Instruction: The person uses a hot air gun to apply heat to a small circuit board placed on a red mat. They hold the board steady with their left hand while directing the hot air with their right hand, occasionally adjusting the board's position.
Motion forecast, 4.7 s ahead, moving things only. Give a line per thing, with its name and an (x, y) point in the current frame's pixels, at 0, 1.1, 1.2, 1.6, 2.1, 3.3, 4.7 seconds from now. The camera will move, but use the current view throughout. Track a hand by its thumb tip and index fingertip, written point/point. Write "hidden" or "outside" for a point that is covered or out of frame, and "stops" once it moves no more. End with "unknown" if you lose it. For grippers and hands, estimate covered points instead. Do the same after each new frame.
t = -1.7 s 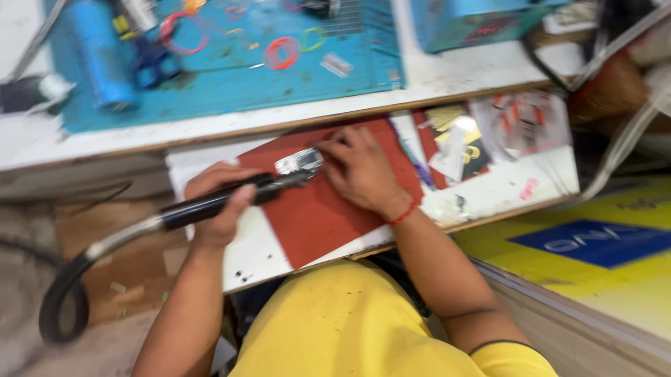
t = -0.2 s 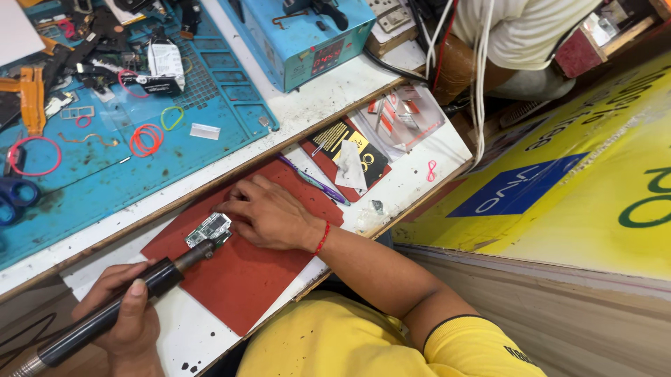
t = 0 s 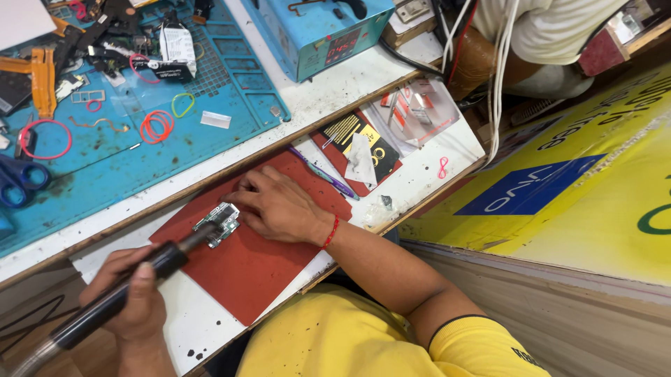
black hot air gun with hose: (128, 291) (145, 281) (154, 283) (135, 285) (144, 280) (137, 287) (148, 285)
left hand: (147, 267)/(147, 258) (162, 256)/(160, 244) (179, 263)/(175, 248) (151, 259)/(148, 246) (163, 255)/(162, 243) (158, 266)/(158, 251) (172, 263)/(169, 249)

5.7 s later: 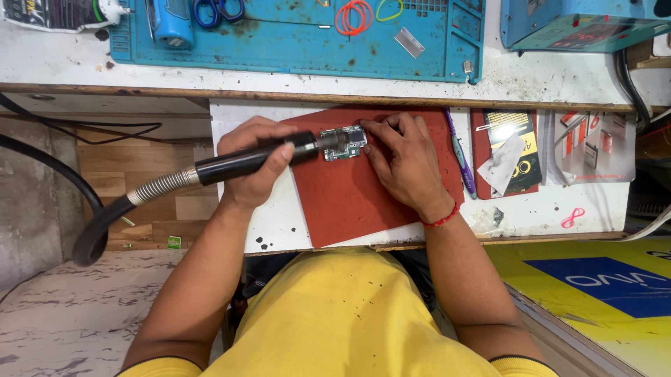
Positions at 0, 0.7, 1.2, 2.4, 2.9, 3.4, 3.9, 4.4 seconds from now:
left hand: (291, 150)/(290, 133) (290, 146)/(289, 131) (285, 147)/(284, 133) (284, 165)/(288, 151) (290, 148)/(290, 132) (283, 147)/(282, 133) (277, 138)/(280, 124) (294, 146)/(292, 132)
right hand: (367, 149)/(364, 124) (367, 149)/(362, 123) (371, 145)/(369, 122) (370, 162)/(365, 138) (375, 154)/(373, 131) (373, 156)/(370, 134) (373, 155)/(371, 131) (373, 153)/(370, 127)

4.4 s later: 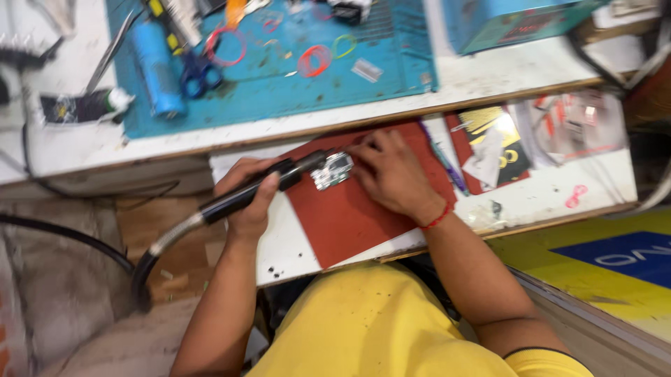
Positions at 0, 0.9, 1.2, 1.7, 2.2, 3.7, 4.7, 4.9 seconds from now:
black hot air gun with hose: (254, 190) (249, 193) (251, 206) (257, 205) (240, 204) (248, 208) (232, 196) (242, 201)
left hand: (278, 180)/(275, 168) (274, 181)/(271, 166) (269, 186)/(270, 175) (278, 190)/(279, 177) (262, 193)/(264, 176) (275, 198)/(276, 185) (251, 185)/(253, 168) (265, 190)/(265, 176)

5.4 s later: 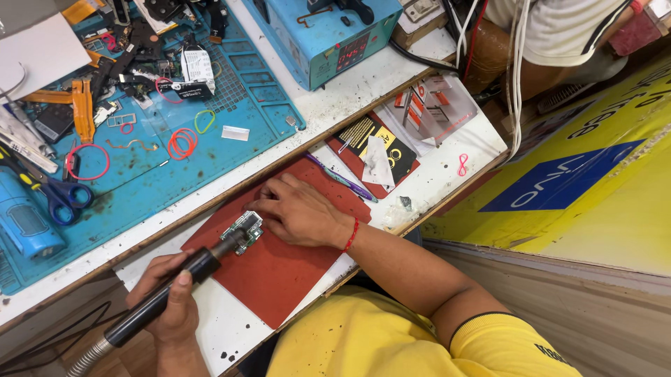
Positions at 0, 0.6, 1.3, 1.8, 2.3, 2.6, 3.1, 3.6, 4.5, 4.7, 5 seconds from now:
black hot air gun with hose: (166, 295) (164, 298) (165, 293) (181, 293) (188, 303) (179, 303) (172, 304) (169, 296) (175, 303) stops
left hand: (184, 276)/(184, 261) (183, 273)/(180, 258) (185, 272)/(182, 256) (203, 274)/(197, 260) (208, 283)/(206, 270) (202, 280)/(198, 266) (197, 280)/(192, 266) (187, 270)/(183, 259) (199, 280)/(196, 267) (189, 279)/(188, 265) (191, 278)/(191, 266)

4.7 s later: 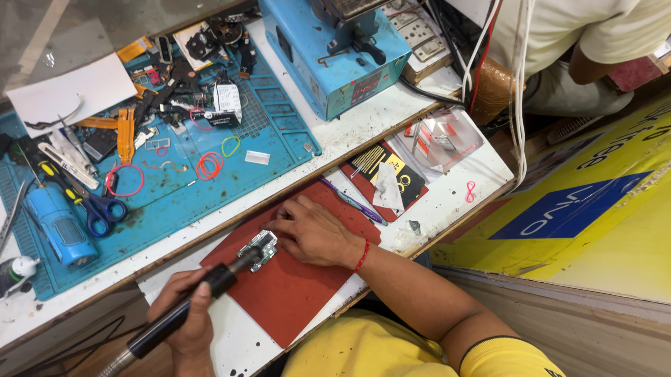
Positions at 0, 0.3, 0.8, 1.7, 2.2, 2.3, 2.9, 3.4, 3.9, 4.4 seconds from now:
black hot air gun with hose: (185, 309) (185, 309) (187, 310) (186, 301) (187, 301) (183, 295) (190, 295) (190, 304) (176, 309) (177, 306)
left hand: (204, 288)/(204, 275) (206, 287)/(206, 276) (206, 288)/(206, 276) (206, 279)/(205, 268) (209, 278)/(206, 268) (204, 274)/(199, 266) (211, 277)/(207, 263) (213, 283)/(210, 270) (196, 284)/(195, 273) (196, 284)/(196, 274)

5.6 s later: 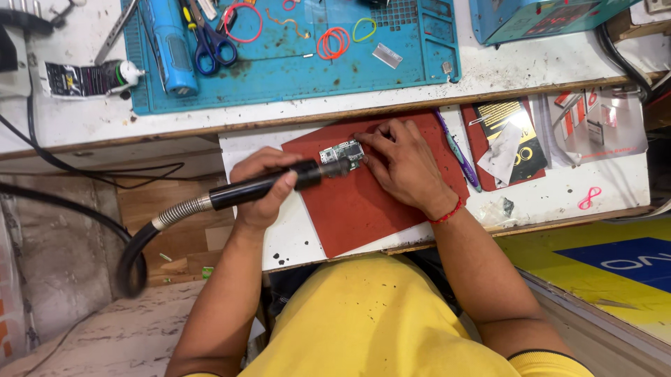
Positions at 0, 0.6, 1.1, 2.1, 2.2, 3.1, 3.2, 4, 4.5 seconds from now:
black hot air gun with hose: (268, 185) (268, 185) (271, 185) (265, 179) (268, 186) (268, 184) (258, 175) (267, 189) (268, 187)
left hand: (294, 176)/(295, 162) (294, 178)/(296, 163) (297, 177)/(297, 162) (290, 167)/(288, 154) (296, 176)/(295, 160) (292, 176)/(293, 163) (279, 160)/(279, 149) (293, 182)/(293, 166) (293, 175)/(290, 161)

